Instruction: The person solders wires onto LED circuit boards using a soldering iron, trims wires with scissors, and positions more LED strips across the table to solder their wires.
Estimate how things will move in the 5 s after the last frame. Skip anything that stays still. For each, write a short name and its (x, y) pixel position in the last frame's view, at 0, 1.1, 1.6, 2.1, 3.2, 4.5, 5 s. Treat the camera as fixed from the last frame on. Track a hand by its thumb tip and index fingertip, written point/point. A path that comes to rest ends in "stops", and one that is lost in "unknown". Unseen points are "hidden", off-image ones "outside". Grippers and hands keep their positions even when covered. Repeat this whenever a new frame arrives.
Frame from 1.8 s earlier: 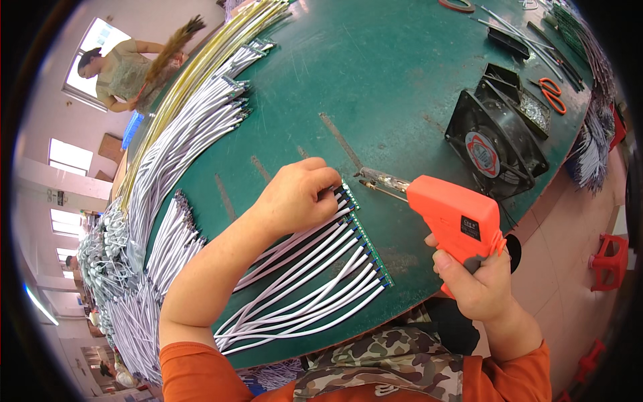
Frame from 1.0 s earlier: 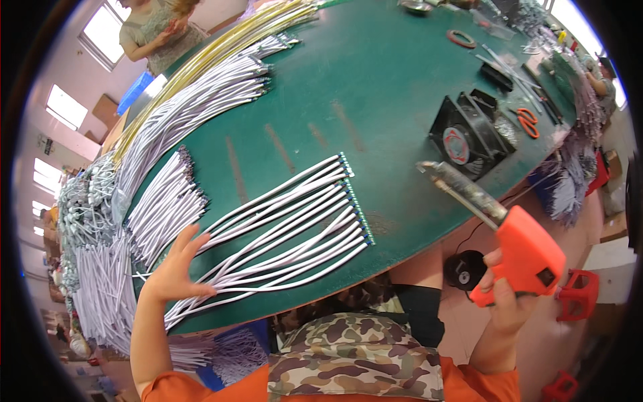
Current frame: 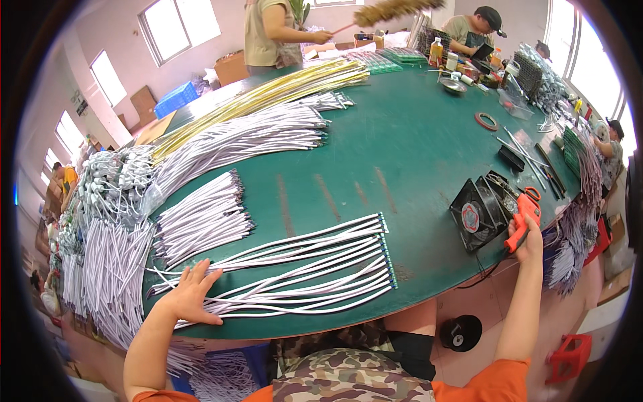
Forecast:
LED board strip with long white cables: (296, 271) (262, 278) (253, 286) (285, 278) (296, 195) (301, 197) (302, 203)
left hand: (221, 325)/(218, 270) (182, 319)/(191, 281) (183, 314)/(185, 301) (157, 310)/(160, 302) (224, 86)/(234, 79) unknown
right hand: (527, 213)/(519, 212) (269, 310)/(251, 271) (261, 304)/(244, 266) (306, 204)/(316, 195) (371, 263)/(376, 260) (354, 274)/(354, 247) (386, 280)/(381, 263)

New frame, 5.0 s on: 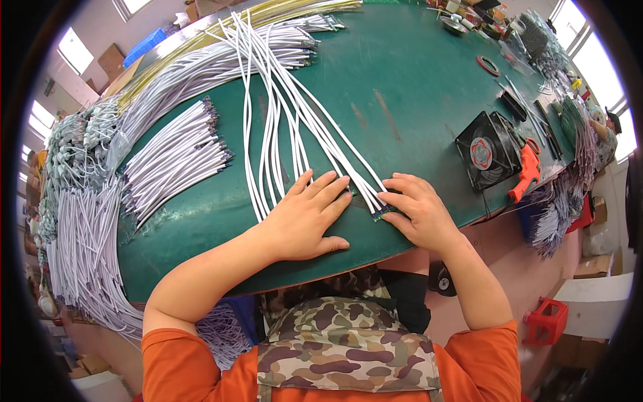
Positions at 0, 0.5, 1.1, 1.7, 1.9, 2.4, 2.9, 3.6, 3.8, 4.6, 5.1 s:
orange soldering gun: (528, 166) (528, 166) (528, 166) (528, 166) (528, 166) (528, 166) (528, 166) (528, 166) (528, 166) (535, 169) (559, 171)
bundle of short white cables: (176, 159) (176, 159) (176, 159) (176, 159) (176, 159) (176, 159) (176, 159) (176, 159) (176, 159) (192, 178) (176, 190)
left hand: (343, 245)/(347, 193) (345, 206)/(354, 188) (341, 208)/(347, 202) (333, 237)/(341, 222) (343, 230)/(348, 214) (318, 253)/(334, 210) (309, 226)/(326, 201) (220, 199)/(223, 177) (174, 150)/(158, 124) (173, 157)/(162, 156) (203, 201)/(196, 186)
right hand: (388, 216)/(384, 196) (387, 217)/(384, 197) (384, 220)/(379, 200) (367, 222)/(365, 196) (369, 222)/(364, 201) (355, 230)/(351, 211) (347, 231)/(345, 217) (351, 225)/(352, 211) (378, 227)/(380, 213) (530, 178)/(543, 186) (551, 183)/(553, 179)

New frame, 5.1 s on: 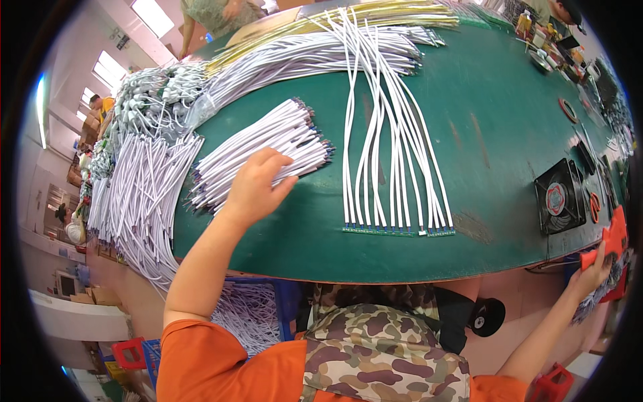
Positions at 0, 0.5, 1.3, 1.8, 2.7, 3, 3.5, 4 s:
orange soldering gun: (614, 233) (594, 280) (506, 273) (487, 267) (433, 296) stops
short white cable: hidden hidden (211, 139) (257, 234) (269, 217) stops
left hand: (292, 178)/(288, 162) (315, 168)/(325, 153) (235, 130)/(245, 108) (318, 236)/(330, 217) (332, 239)/(342, 232) stops
right hand: (605, 244)/(608, 240) (570, 306)/(576, 279) (477, 311)/(488, 266) (460, 307)/(472, 261) (420, 316)/(420, 292) (414, 311)/(420, 299) stops

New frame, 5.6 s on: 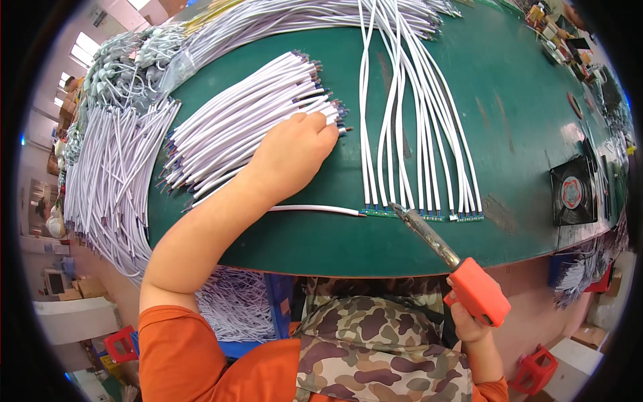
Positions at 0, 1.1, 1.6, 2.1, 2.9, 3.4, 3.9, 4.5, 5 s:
orange soldering gun: (470, 283) (462, 282) (461, 282) (459, 283) (461, 285) (459, 285) (455, 284) (461, 284) (460, 282)
short white cable: (241, 173) (277, 192) (278, 196) hidden hidden hidden hidden (280, 197) (279, 196)
left hand: (320, 144)/(330, 132) (346, 217)/(365, 210) (347, 220)/(367, 212) unknown
right hand: (449, 302)/(452, 291) (440, 304)/(451, 275) (440, 304)/(447, 277) (441, 303)/(447, 276) (442, 299)/(445, 287) stops

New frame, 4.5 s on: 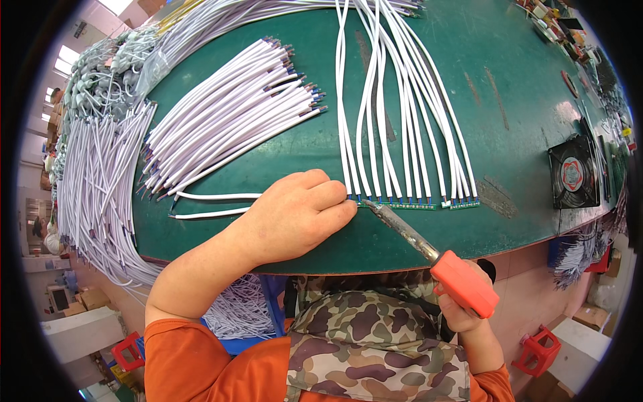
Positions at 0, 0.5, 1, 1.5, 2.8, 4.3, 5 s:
orange soldering gun: (457, 277) (456, 275) (455, 273) (469, 270) (470, 278) (454, 273) (450, 277)
short white cable: hidden hidden hidden (228, 143) (255, 197) (263, 195) (264, 195)
left hand: (329, 218)/(350, 208) (328, 218)/(349, 206) (329, 221)/(347, 206) (308, 123)/(310, 110) (331, 195)/(351, 185) (338, 212)/(359, 206) (340, 212)/(358, 206)
right hand: (439, 291)/(440, 282) (439, 292)/(441, 281) (441, 292)/(445, 280) (447, 294)/(460, 267) (448, 299)/(459, 274) (438, 292)/(443, 275) (440, 290)/(440, 281)

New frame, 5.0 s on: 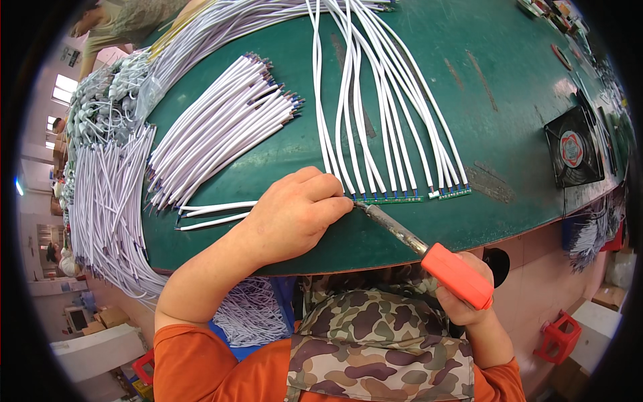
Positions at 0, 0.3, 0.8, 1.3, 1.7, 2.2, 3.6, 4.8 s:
orange soldering gun: (450, 269) (448, 272) (458, 273) (462, 271) (468, 266) (477, 265) (463, 270) (454, 272)
short white cable: hidden hidden hidden hidden (216, 160) (241, 185) (262, 197) (263, 197)
left hand: (330, 213)/(347, 205) (331, 213)/(348, 205) (330, 212)/(347, 205) (320, 200)/(336, 184) (268, 140)/(269, 134) (304, 168)/(315, 155) (339, 211)/(355, 204) (339, 212)/(356, 203)
right hand: (441, 284)/(439, 274) (441, 284)/(441, 268) (447, 286)/(447, 279) (449, 288)/(452, 275) (450, 288)/(457, 264) (456, 291)/(463, 267) (450, 287)/(453, 278) (445, 283)/(448, 269)

